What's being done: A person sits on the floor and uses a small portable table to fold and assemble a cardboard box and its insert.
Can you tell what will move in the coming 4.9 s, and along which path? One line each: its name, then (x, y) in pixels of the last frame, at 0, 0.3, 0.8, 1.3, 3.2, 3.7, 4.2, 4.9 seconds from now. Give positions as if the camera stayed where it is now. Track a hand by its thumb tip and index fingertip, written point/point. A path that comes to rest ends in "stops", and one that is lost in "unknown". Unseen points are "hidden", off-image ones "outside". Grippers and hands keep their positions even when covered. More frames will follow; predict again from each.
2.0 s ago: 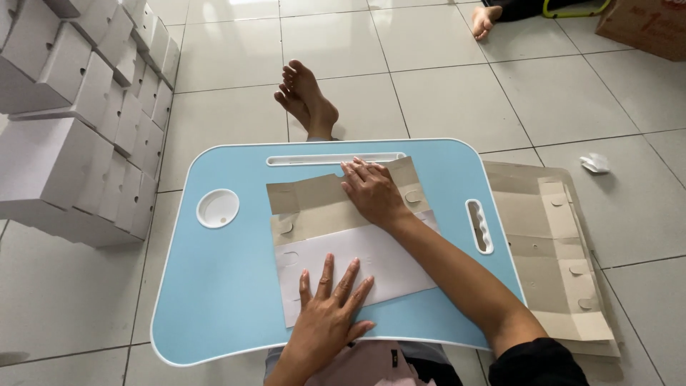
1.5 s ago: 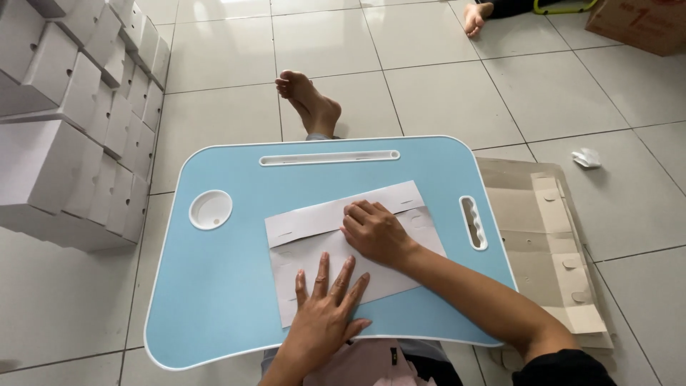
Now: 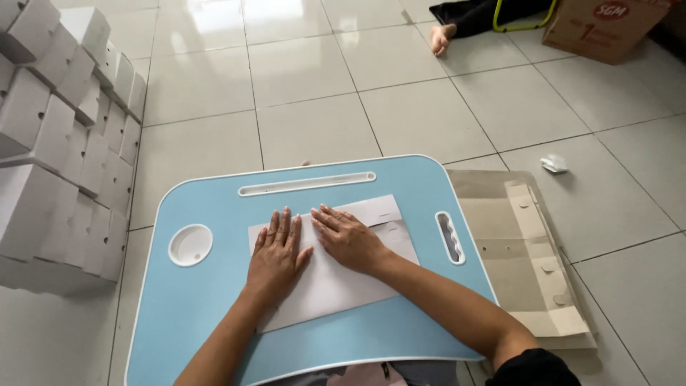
white and brown cardboard box blank: (334, 261) (333, 260) (333, 254) (339, 271) (337, 241) (339, 219) (339, 221) (343, 231)
left hand: (311, 248)/(299, 219) (310, 249)/(303, 221) (308, 245)/(303, 218) (342, 268)/(339, 237) (299, 227)/(294, 210) (300, 209)/(295, 199) (299, 211)/(294, 198) (303, 219)/(310, 204)
right hand: (319, 238)/(311, 222) (313, 244)/(302, 227) (342, 226)/(336, 207) (341, 253)/(336, 229) outside outside outside (459, 216)/(454, 221)

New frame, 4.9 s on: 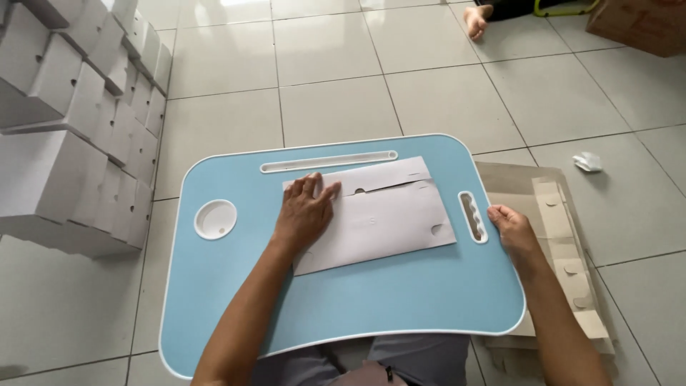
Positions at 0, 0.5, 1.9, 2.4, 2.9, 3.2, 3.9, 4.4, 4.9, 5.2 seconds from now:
white and brown cardboard box blank: (368, 214) (358, 227) (351, 212) stops
left hand: (328, 200)/(336, 185) (322, 210)/(329, 197) (331, 203)/(323, 177) (321, 199)/(315, 174) (321, 199)/(314, 172) (350, 230)/(349, 202) (312, 249)/(311, 219) (334, 235)/(338, 214) (347, 222)/(348, 201) (332, 208)/(333, 197)
right hand: (487, 208)/(481, 212) (344, 217)/(342, 197) (376, 186)/(382, 162) (323, 242)/(322, 210) (361, 290)/(351, 257) (350, 288)/(344, 258) (331, 248)/(330, 222) (352, 206)/(345, 186) (355, 185)/(358, 172) (355, 191)/(354, 182)

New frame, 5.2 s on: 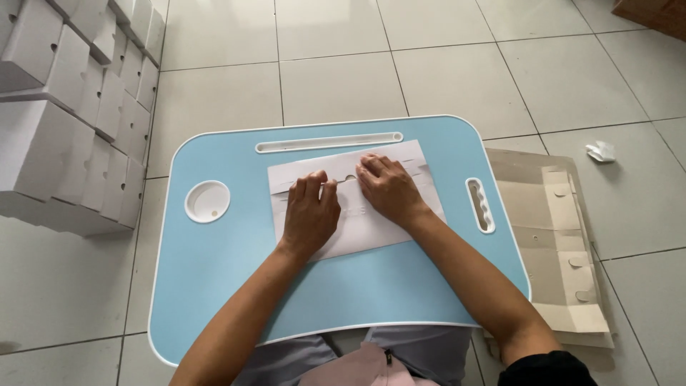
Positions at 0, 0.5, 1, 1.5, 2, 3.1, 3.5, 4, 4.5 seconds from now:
white and brown cardboard box blank: (355, 202) (348, 206) (345, 201) (347, 204) (345, 199) (346, 227) (348, 227) (349, 226) (359, 226)
left hand: (333, 197)/(334, 185) (311, 187)/(302, 160) (292, 182)/(279, 157) (295, 174)/(288, 158) (320, 200)/(306, 182) (325, 311)/(311, 271) (302, 320)/(286, 281) (280, 324)/(291, 328) (294, 324)/(303, 340)
right hand: (358, 179)/(357, 170) (376, 166)/(386, 142) (370, 174)/(380, 169) (369, 173)/(387, 170) (374, 187)/(400, 176) (393, 299)/(384, 276) (422, 303)/(424, 261) (441, 299)/(435, 287) (423, 310)/(423, 288)

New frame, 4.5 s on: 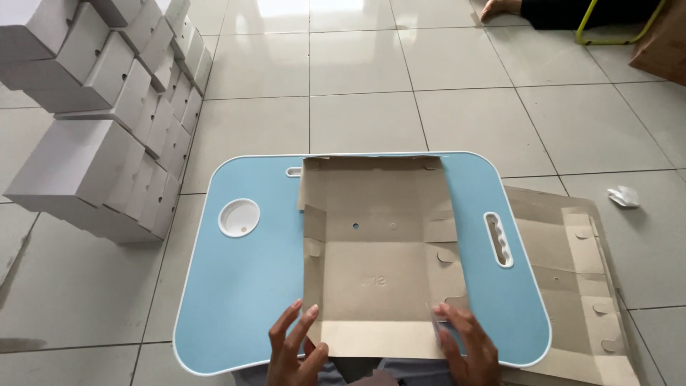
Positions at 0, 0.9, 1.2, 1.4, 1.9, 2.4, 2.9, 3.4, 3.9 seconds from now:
white and brown cardboard box blank: (379, 249) (364, 236) (365, 235) (364, 234) (363, 236) (355, 237) (353, 235) (367, 234) (369, 241)
left hand: (311, 339)/(319, 355) (343, 345)/(342, 337) (387, 362)/(382, 333) outside/(407, 326) (396, 382)/(405, 326) (388, 368)/(387, 325) (270, 281)/(287, 248) (387, 289)/(385, 245) (386, 287)/(387, 254)
right hand: (438, 338)/(439, 314) (399, 348)/(386, 316) (401, 343)/(387, 316) (419, 331)/(411, 303) (447, 297)/(439, 267) (408, 305)/(395, 281) (409, 305)/(397, 280) (406, 308)/(397, 283) (416, 250)/(408, 228)

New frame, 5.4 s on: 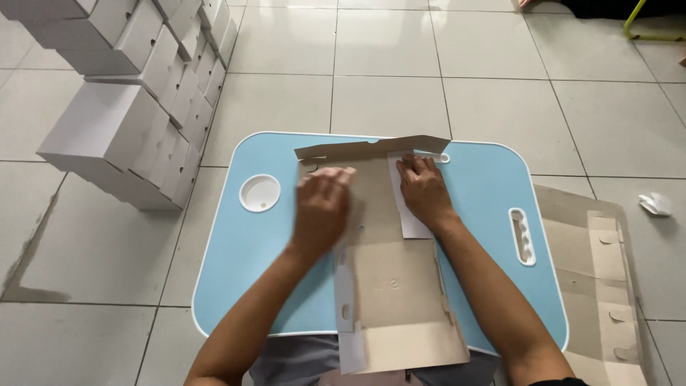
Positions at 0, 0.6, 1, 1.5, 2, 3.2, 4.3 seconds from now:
white and brown cardboard box blank: (384, 244) (379, 243) (380, 244) (382, 243) (381, 244) (382, 216) (378, 221)
left hand: (344, 194)/(352, 174) (308, 173)/(306, 153) (346, 187)/(357, 194) (348, 190)/(355, 189) (363, 203)/(353, 175) (345, 223)/(342, 192) (354, 343)/(355, 311)
right hand: (405, 174)/(398, 164) (401, 166)/(396, 149) (401, 166)/(399, 155) (409, 156)/(435, 121) (379, 169)/(391, 149) (395, 221)/(406, 192) (419, 340)/(423, 310)

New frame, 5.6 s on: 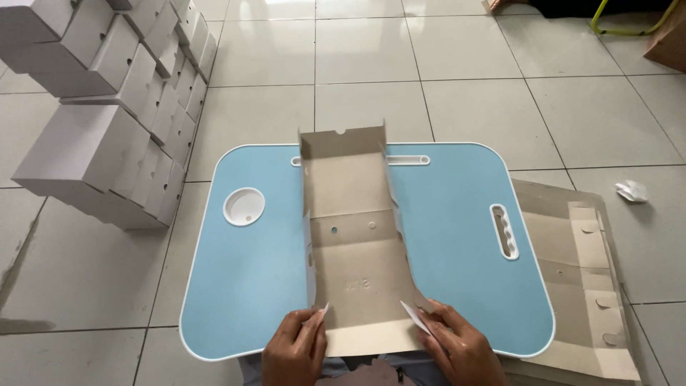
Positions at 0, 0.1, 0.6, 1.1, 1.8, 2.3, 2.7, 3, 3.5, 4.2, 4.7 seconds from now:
white and brown cardboard box blank: (356, 240) (351, 243) (350, 248) (349, 246) (342, 241) (339, 234) (338, 234) (339, 233) (339, 232) (346, 231) (369, 238)
left hand: (319, 323)/(321, 309) (317, 322)/(321, 309) (305, 317)/(313, 303) (307, 315)/(311, 303) (400, 348)/(384, 327) (392, 322)/(390, 309) (383, 326)/(387, 313) (384, 327)/(388, 315) (384, 324)/(389, 312) (397, 345)/(393, 298) (340, 302)/(346, 282)
right hand: (424, 336)/(419, 312) (426, 333)/(419, 317) (424, 330)/(433, 330) (422, 313)/(430, 318) (390, 315)/(388, 302) (397, 315)/(388, 293) (400, 310)/(397, 289) (397, 312)/(395, 290) (398, 309)/(406, 278) (406, 312)/(393, 297) (442, 305)/(441, 285)

